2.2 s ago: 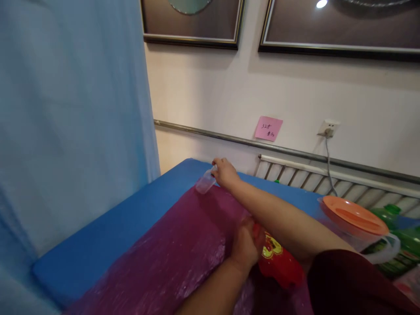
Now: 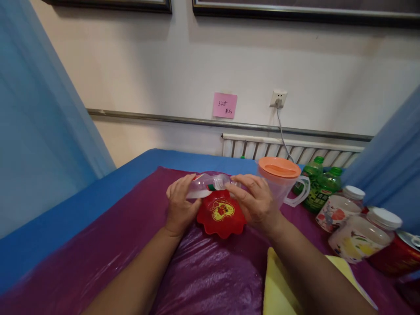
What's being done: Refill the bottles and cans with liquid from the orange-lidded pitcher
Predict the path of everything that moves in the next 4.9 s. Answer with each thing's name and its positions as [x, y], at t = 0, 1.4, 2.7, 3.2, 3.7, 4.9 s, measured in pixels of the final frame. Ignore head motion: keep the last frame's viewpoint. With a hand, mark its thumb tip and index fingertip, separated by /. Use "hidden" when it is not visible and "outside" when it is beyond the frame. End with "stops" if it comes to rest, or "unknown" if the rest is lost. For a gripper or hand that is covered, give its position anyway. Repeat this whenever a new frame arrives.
clear bottle with green neck band: [200, 186] [214, 196] [212, 201] stops
white bottle cap: [231, 184] [208, 267] stops
orange-lidded pitcher: [276, 182] [271, 188] [264, 157] [260, 157] [256, 156] [255, 153]
left hand: [202, 194]/[197, 178] [217, 203]/[210, 187] [220, 208]/[213, 190] stops
right hand: [237, 195]/[224, 188] [295, 185]/[299, 184] [267, 121]/[291, 132] [258, 124]/[284, 131] [252, 124]/[279, 128] [249, 125]/[278, 126]

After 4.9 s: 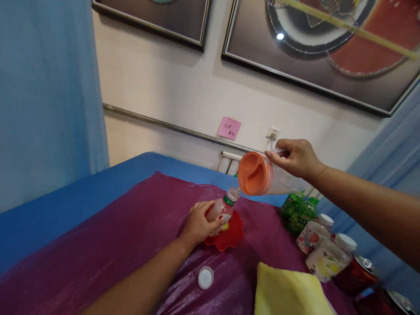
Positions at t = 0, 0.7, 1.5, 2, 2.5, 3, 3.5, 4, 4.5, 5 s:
orange-lidded pitcher: [268, 175] [268, 174] [263, 175] [263, 174] [261, 175] [260, 174] [260, 175] [260, 175] [261, 177] [264, 191]
right hand: [267, 154]/[286, 159] [267, 152]/[285, 158] [261, 152]/[280, 156] [262, 154]/[278, 159] [257, 153]/[276, 157] [257, 154]/[274, 156] [256, 154]/[272, 157] [256, 154]/[273, 156] [259, 155]/[274, 159] [289, 169]/[288, 184]

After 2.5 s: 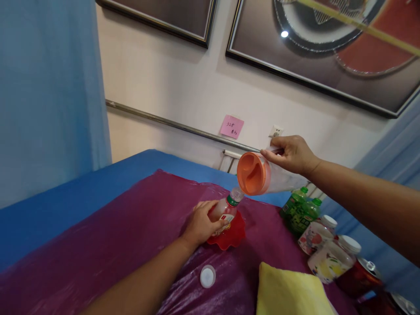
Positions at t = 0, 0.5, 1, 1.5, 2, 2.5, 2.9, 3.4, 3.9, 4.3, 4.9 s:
white bottle cap: [207, 277] [207, 277] [207, 277] [207, 277] [207, 277] [207, 277] [207, 277] [207, 277] [204, 277] [221, 239] [244, 190]
orange-lidded pitcher: [266, 174] [266, 174] [266, 174] [266, 175] [267, 176] [268, 191] [265, 202] [285, 192] stops
left hand: [225, 222]/[220, 203] [226, 222]/[221, 202] [225, 222]/[220, 203] [226, 221]/[221, 203] [226, 221]/[221, 203] [222, 216]/[216, 200] [223, 212]/[216, 199] [222, 211]/[215, 198] [224, 213]/[216, 199] [224, 214]/[216, 199] [228, 218]/[221, 202]
right hand: [262, 152]/[281, 156] [262, 152]/[279, 155] [261, 153]/[277, 156] [262, 153]/[279, 156] [264, 154]/[279, 158] [293, 169]/[292, 184] [289, 193]/[283, 204] [243, 254]/[237, 243] [202, 292]/[201, 271] [200, 295]/[198, 269] [244, 193]/[250, 191]

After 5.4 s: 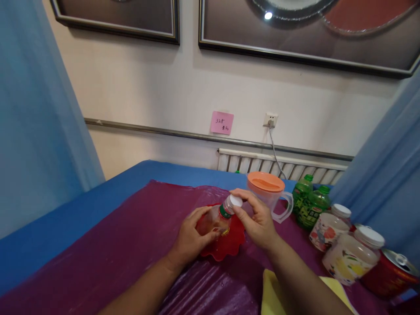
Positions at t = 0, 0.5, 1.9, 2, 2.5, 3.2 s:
clear bottle with green neck band: [214, 222] [216, 225] [216, 225] [217, 225] [219, 221] [249, 222]
white bottle cap: [234, 202] [236, 205] [235, 205] [235, 205] [233, 201] [264, 196]
left hand: [220, 231]/[214, 211] [221, 234]/[216, 213] [221, 234]/[215, 213] [222, 233]/[216, 213] [220, 230]/[213, 211] [217, 223]/[211, 200]
right hand: [236, 208]/[232, 195] [230, 210]/[233, 197] [233, 209]/[236, 198] [232, 210]/[236, 198] [237, 208]/[237, 195] [245, 213]/[254, 198]

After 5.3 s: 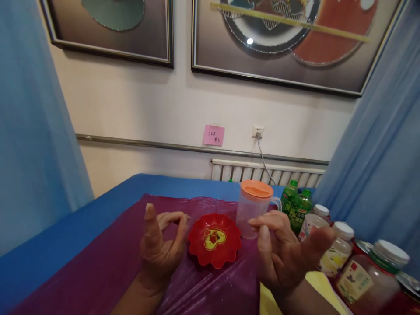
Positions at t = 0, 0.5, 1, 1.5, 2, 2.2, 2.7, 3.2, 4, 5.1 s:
left hand: [185, 220]/[147, 204] [185, 205]/[151, 187] [186, 207]/[161, 187] [187, 210]/[162, 189] [182, 211]/[165, 199] [174, 214]/[165, 210] [157, 211]/[154, 213] [162, 219]/[158, 213] [149, 212]/[143, 203] [159, 228]/[161, 216]

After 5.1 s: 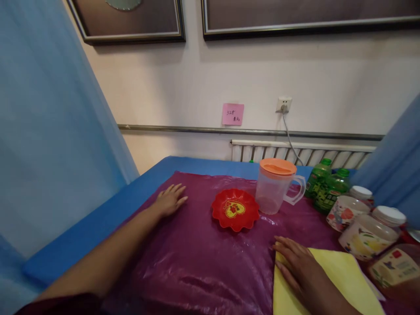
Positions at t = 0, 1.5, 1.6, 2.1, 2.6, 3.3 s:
orange-lidded pitcher: [274, 186] [274, 186] [274, 186] [272, 182] [284, 180] [282, 194]
left hand: [186, 198]/[186, 189] [174, 206]/[171, 196] [181, 204]/[177, 192] [215, 193]/[209, 187] [213, 195]/[206, 191] [200, 195]/[195, 194]
right hand: [280, 264]/[272, 250] [291, 249]/[284, 234] [290, 235]/[287, 220] [297, 172]/[295, 182] [317, 167]/[316, 182] [313, 184]/[309, 198]

